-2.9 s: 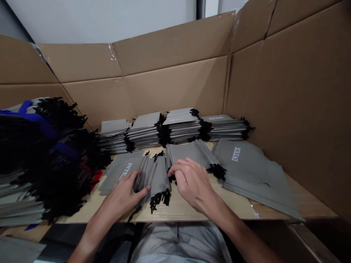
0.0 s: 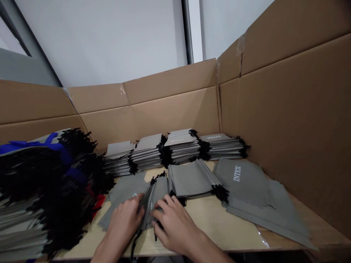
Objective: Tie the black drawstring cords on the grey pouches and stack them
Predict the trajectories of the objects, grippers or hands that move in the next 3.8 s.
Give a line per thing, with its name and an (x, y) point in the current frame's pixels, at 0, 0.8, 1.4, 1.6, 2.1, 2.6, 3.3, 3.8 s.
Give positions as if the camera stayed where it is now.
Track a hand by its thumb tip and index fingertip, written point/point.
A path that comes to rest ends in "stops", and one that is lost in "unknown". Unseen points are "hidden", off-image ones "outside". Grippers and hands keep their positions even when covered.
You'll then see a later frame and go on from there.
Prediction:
left hand: (137, 207)/(142, 197) (144, 191)/(143, 181) (155, 199)/(163, 190) (154, 201)/(161, 190) (131, 228)/(141, 215) (142, 238)/(148, 233) (146, 233)/(149, 234) (147, 231)/(148, 227)
right hand: (153, 224)/(153, 221) (176, 190)/(172, 194) (178, 191)/(174, 194) (169, 202)/(168, 199) (161, 229)/(154, 228) (157, 223)/(150, 223) (154, 227)/(154, 231) (153, 231)/(150, 224)

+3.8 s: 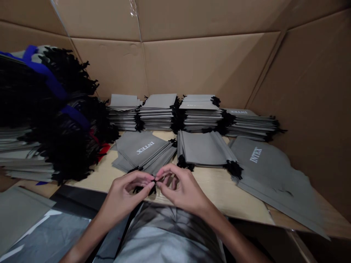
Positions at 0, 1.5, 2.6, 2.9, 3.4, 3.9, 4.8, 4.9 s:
left hand: (152, 183)/(153, 180) (149, 181)/(149, 181) (150, 184)/(148, 183) (149, 185)/(148, 184) (152, 188)/(149, 187) (153, 188)/(148, 188) (148, 193)/(146, 183) (147, 193)/(147, 183)
right hand: (158, 184)/(156, 179) (158, 186)/(153, 182) (154, 188)/(149, 182) (154, 188)/(152, 180) (154, 190)/(152, 180) (155, 194)/(149, 186) (157, 198)/(155, 195) (157, 198)/(155, 196)

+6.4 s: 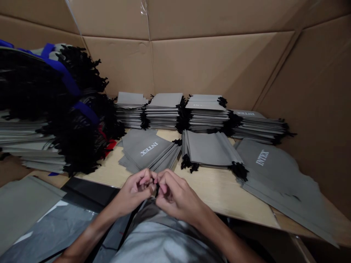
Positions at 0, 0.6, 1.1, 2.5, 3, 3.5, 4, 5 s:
left hand: (158, 184)/(142, 187) (160, 177)/(144, 183) (161, 176)/(150, 179) (151, 183)/(158, 176) (149, 184)/(157, 177) (148, 183)/(152, 178) (147, 183)/(148, 187) (150, 185)/(156, 182)
right hand: (162, 194)/(166, 195) (162, 186)/(168, 189) (162, 185)/(166, 191) (157, 181)/(156, 178) (159, 181)/(156, 180) (160, 180)/(157, 182) (159, 180)/(157, 181) (156, 183)/(158, 183)

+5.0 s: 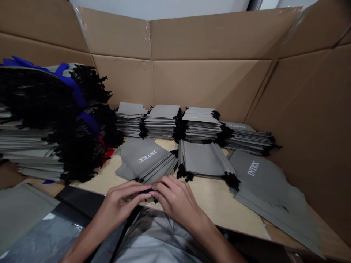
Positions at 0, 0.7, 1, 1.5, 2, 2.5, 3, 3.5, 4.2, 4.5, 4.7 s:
fanned bunch of grey drawstring pouches: (146, 161) (147, 162) (146, 162) (143, 162) (137, 162) (134, 163) (135, 162) (139, 164) (140, 162) (143, 160) (143, 159)
left hand: (147, 193)/(153, 191) (145, 193)/(148, 190) (145, 195)/(152, 189) (147, 188)/(153, 186) (146, 186)/(151, 188) (148, 183)/(151, 186) (148, 183)/(151, 184) (142, 178)/(143, 168) (137, 164)/(142, 158) (148, 171)/(153, 161) (148, 170)/(154, 161)
right hand: (152, 192)/(155, 193) (155, 192)/(156, 197) (152, 194)/(152, 194) (156, 183)/(156, 191) (146, 188)/(157, 194) (151, 180)/(161, 194) (153, 179)/(156, 192) (157, 190)/(153, 196) (151, 194)/(147, 195) (150, 202)/(144, 193) (154, 199)/(149, 190)

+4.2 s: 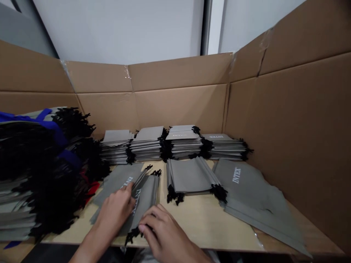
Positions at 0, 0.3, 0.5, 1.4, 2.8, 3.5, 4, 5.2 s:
left hand: (126, 197)/(131, 188) (137, 203)/(143, 190) (138, 201)/(144, 189) (139, 207)/(143, 190) (139, 222)/(145, 221) (141, 224)/(144, 226) (141, 216)/(139, 222) (142, 220)/(147, 223)
right hand: (142, 230)/(138, 233) (140, 241)/(133, 231) (144, 236)/(138, 226) (163, 219)/(152, 208) (159, 203)/(156, 222) (149, 208)/(154, 221) (153, 218)/(146, 218) (150, 217)/(149, 221)

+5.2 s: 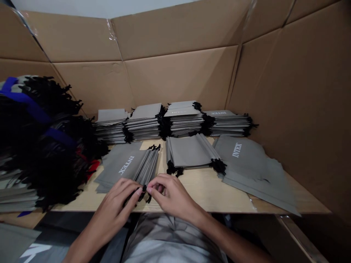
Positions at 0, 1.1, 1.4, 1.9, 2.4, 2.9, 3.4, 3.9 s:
left hand: (141, 192)/(146, 194) (139, 197)/(145, 191) (140, 196)/(145, 192) (141, 199)/(145, 195) (140, 199)/(145, 195) (141, 192)/(140, 193) (140, 195)/(141, 191) (144, 194)/(148, 189)

